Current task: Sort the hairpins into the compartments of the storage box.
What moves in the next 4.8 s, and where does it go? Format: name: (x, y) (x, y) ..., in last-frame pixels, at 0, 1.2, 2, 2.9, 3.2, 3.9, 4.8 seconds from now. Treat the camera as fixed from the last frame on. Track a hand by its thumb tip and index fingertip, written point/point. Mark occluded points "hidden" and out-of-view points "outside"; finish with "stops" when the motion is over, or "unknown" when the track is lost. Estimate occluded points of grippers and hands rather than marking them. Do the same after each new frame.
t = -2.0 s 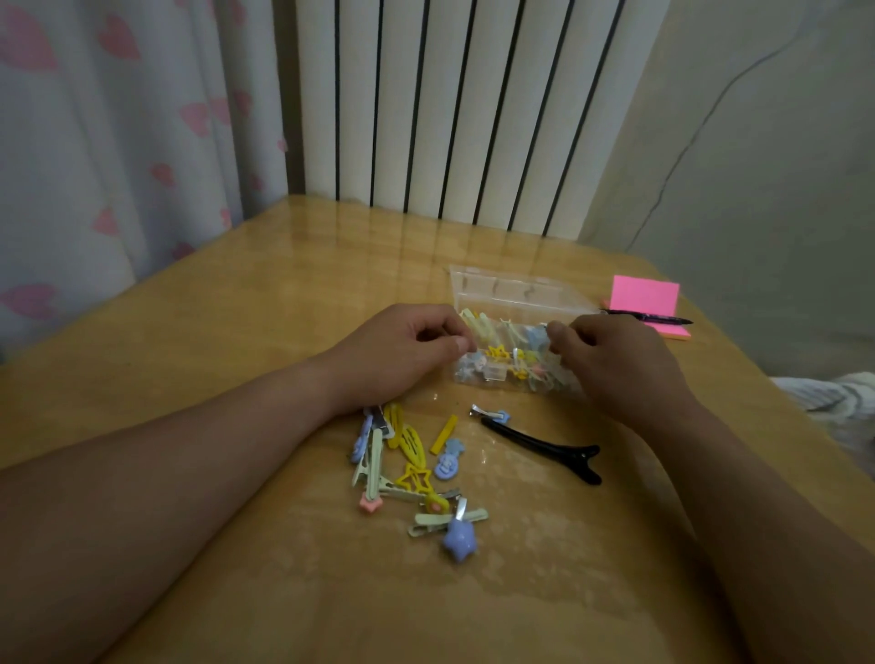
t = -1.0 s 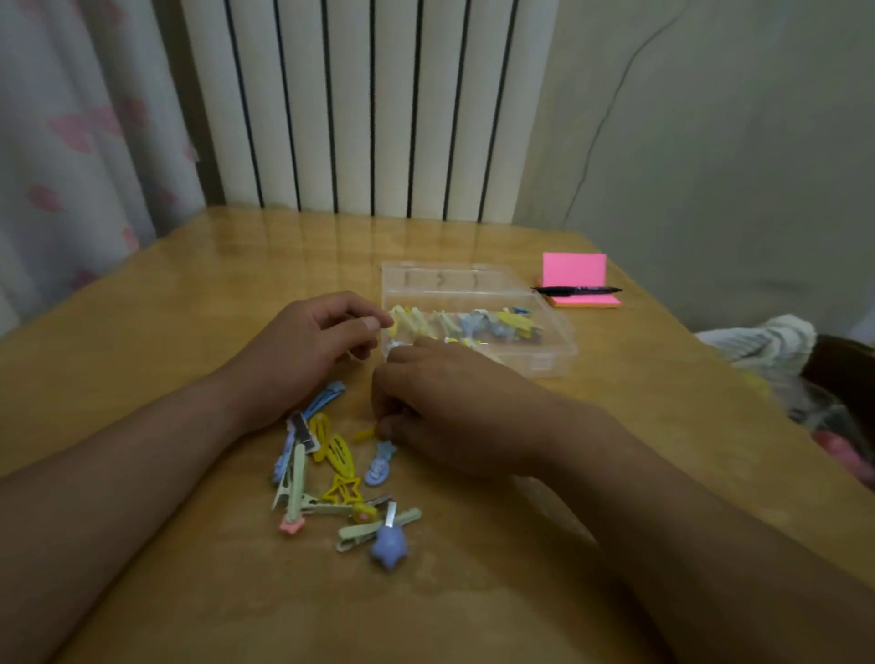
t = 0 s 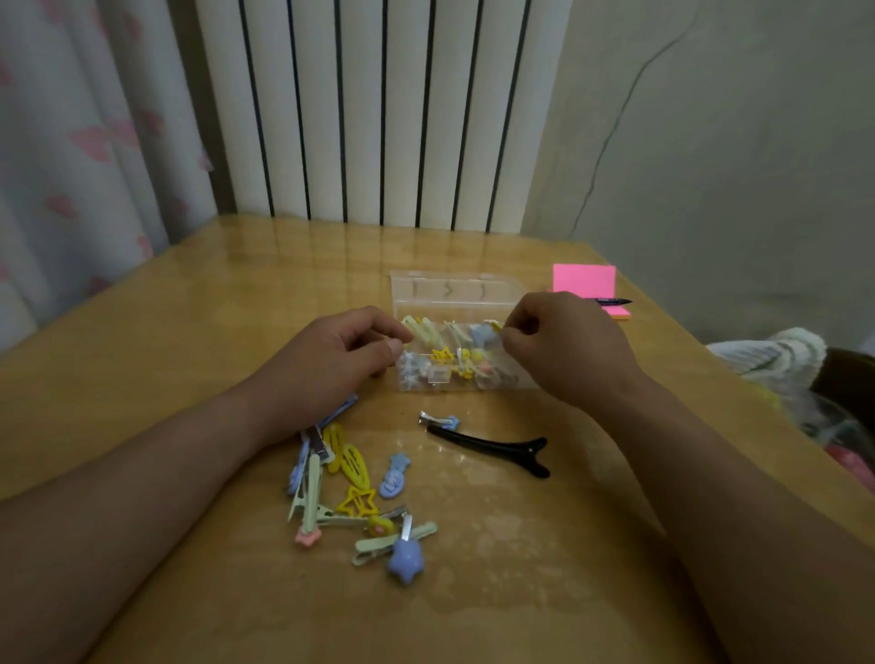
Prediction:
light blue bunny hair clip: (394, 476) (393, 479) (394, 446) hidden hidden hidden hidden
small metal clip with blue ornament: (439, 420) (439, 420) (439, 420) (439, 420) (439, 420) hidden (473, 328)
right hand: (511, 327)/(509, 334) (387, 433)/(382, 431) (401, 444)/(385, 430) (514, 336)/(510, 345) (504, 313)/(496, 317) (423, 395)/(426, 403) (473, 310)/(471, 303)

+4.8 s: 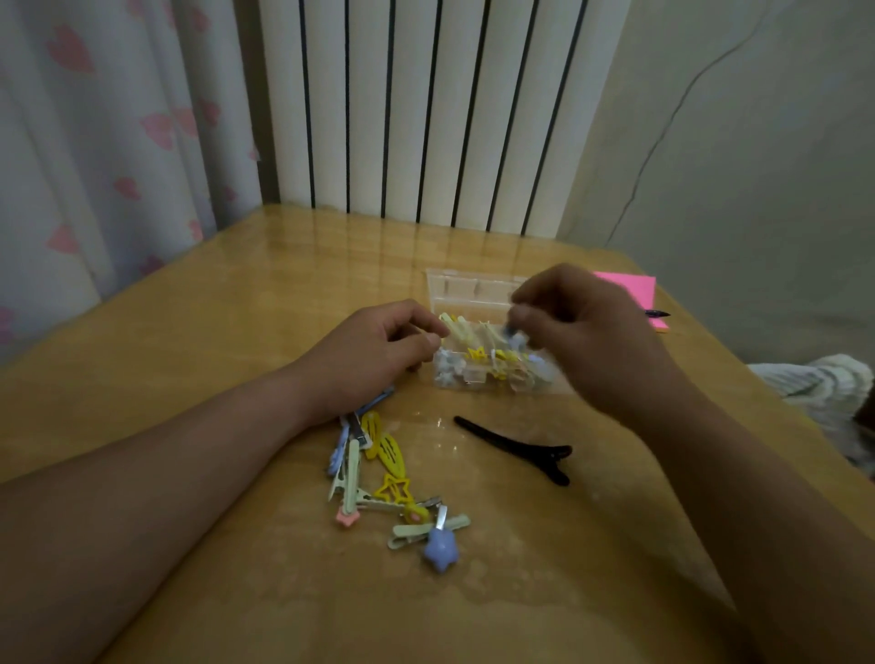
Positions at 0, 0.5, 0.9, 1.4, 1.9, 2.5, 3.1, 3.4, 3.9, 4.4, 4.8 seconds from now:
yellow teardrop snap clip: (391, 456) (391, 456) (391, 456) (391, 456) (387, 445) (517, 309) hidden hidden hidden hidden hidden
right hand: (515, 311)/(514, 304) (558, 344)/(551, 345) (548, 341)/(561, 364) (505, 331)/(502, 335) (381, 449)/(395, 425) (519, 317)/(523, 302) (570, 350)/(570, 350) (564, 348)/(565, 349) (564, 324)/(572, 339) (417, 383)/(418, 375) (379, 437)/(388, 421)

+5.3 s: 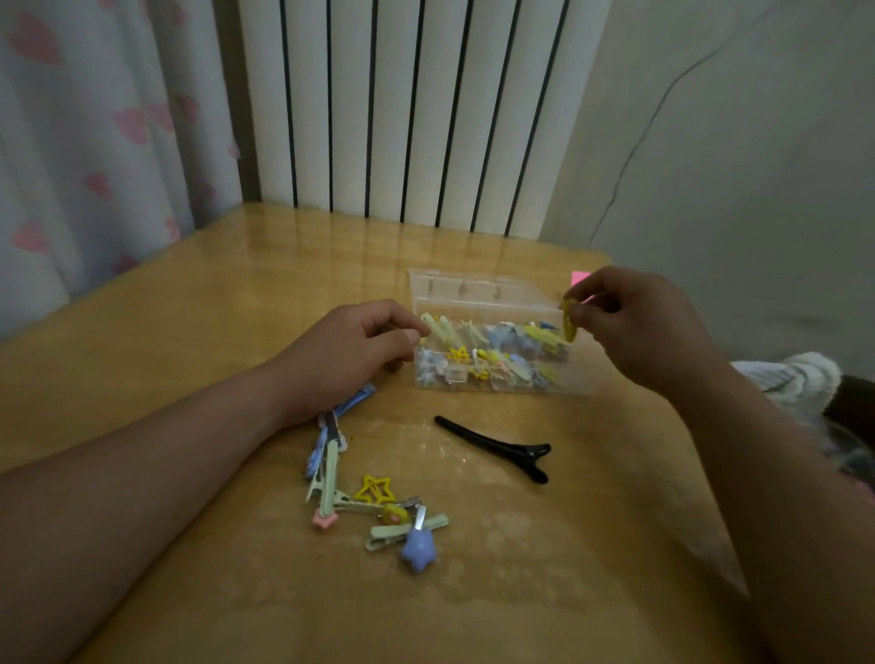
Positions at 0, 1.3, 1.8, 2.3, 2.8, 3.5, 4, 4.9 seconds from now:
yellow star hair clip: (375, 490) (375, 490) (373, 485) (396, 463) hidden hidden hidden hidden
green hair clip with yellow ornament: (370, 508) (370, 508) (370, 508) (370, 508) (370, 508) (370, 508) (370, 508) (550, 321)
right hand: (573, 308)/(569, 303) (470, 355)/(464, 351) (380, 494)/(358, 471) (391, 480)/(390, 455) (567, 341)/(561, 340) (556, 335)/(555, 342) (407, 423)/(412, 423) (543, 301)/(546, 314)

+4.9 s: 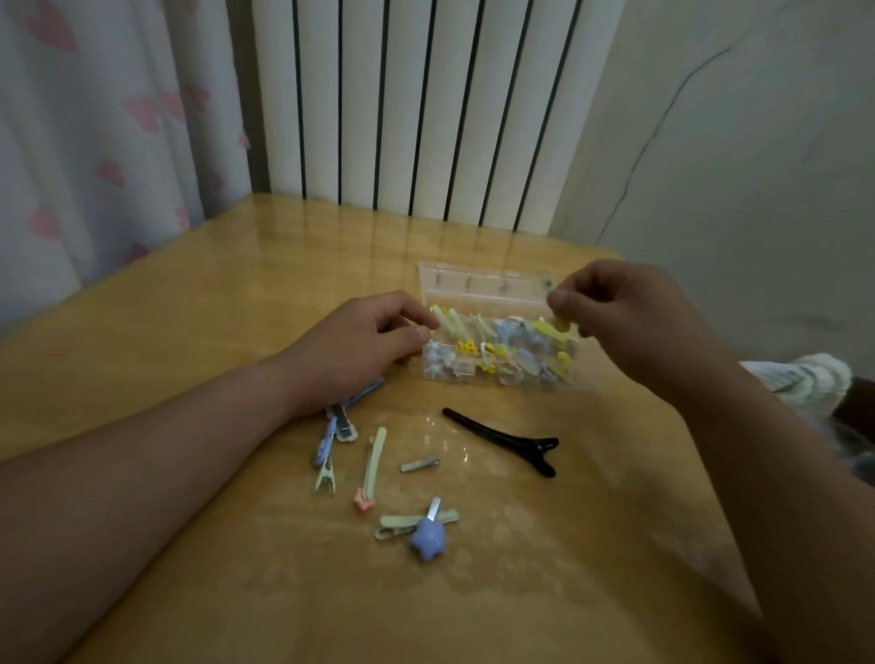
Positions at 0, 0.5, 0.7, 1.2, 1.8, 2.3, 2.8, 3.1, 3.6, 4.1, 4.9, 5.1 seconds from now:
green hair clip with yellow ornament: (561, 315) (566, 357) stops
blue star hair clip: (429, 537) (429, 537) (429, 537) (429, 537) (429, 537) (429, 537) (429, 537) (429, 537) (429, 537) (429, 537) (418, 490) (417, 497)
right hand: (553, 295)/(557, 308) (569, 346)/(566, 347) (573, 351)/(569, 351) (566, 338)/(562, 339) (419, 461)/(420, 448) (467, 344)/(467, 354) (554, 345)/(561, 357) (552, 344)/(565, 358) (478, 354)/(484, 359) (428, 486)/(419, 464) (419, 507)/(427, 474) (437, 500)/(430, 480)

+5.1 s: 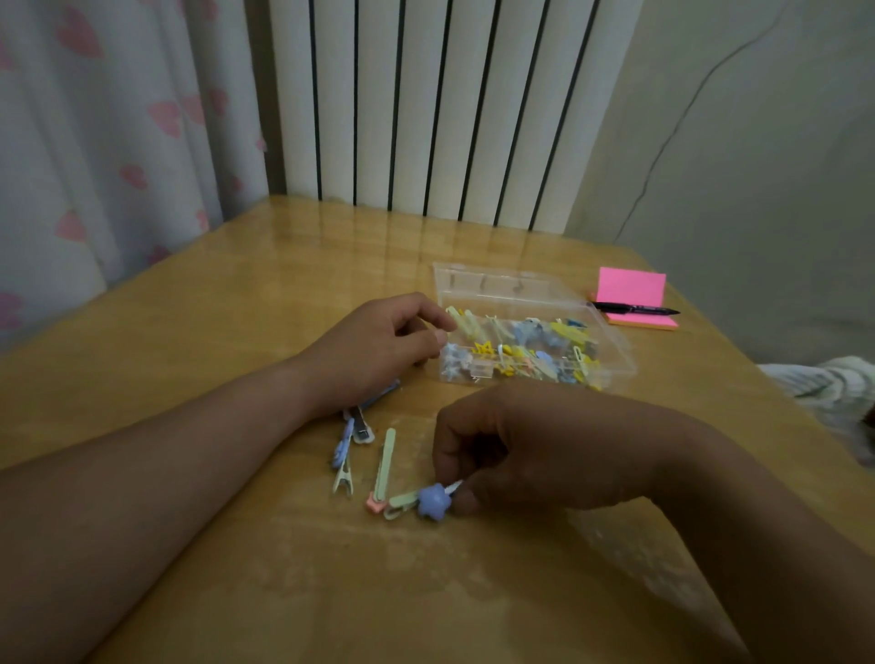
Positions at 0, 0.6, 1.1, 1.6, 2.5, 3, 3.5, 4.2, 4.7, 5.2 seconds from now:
blue star hair clip: (435, 501) (459, 514) hidden hidden hidden hidden hidden hidden hidden hidden
green hair clip with pink star: (383, 470) (383, 470) (383, 470) (383, 470) (563, 299) (580, 346) (579, 349) (576, 355) hidden hidden
plain pale green hair clip: (407, 501) (407, 501) (407, 501) (407, 501) (407, 501) (407, 501) (407, 501) (438, 411) hidden hidden
right hand: (456, 505)/(449, 485) (456, 534)/(446, 514) (563, 320)/(576, 323) (534, 325)/(542, 333) (564, 307)/(563, 308) (575, 344)/(590, 361) (512, 345)/(516, 349) (432, 406)/(439, 411) (579, 314)/(592, 333) (583, 339)/(599, 351)

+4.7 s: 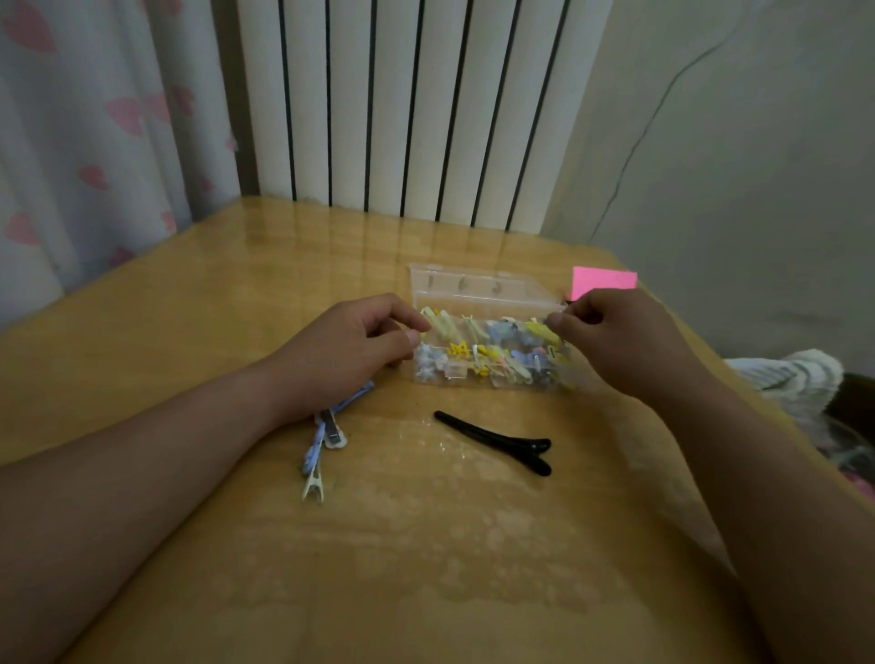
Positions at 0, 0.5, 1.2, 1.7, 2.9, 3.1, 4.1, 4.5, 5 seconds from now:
long blue hair clip: (351, 398) (351, 398) (351, 398) (372, 411) hidden hidden hidden hidden hidden
white and silver hair clip: (331, 430) (331, 430) (331, 430) (331, 430) (331, 430) (331, 430) (361, 414) (542, 283) (507, 334)
left hand: (414, 336)/(428, 332) (413, 335)/(426, 332) (367, 276)/(390, 288) (372, 281)/(395, 291) (373, 286)/(395, 297) stops
right hand: (552, 313)/(565, 332) (557, 338)/(573, 349) (394, 382)/(357, 348) (383, 405)/(382, 402) (521, 333)/(524, 338) (514, 319)/(516, 321) (376, 407)/(351, 381) (550, 289)/(548, 290) (508, 337)/(511, 337)

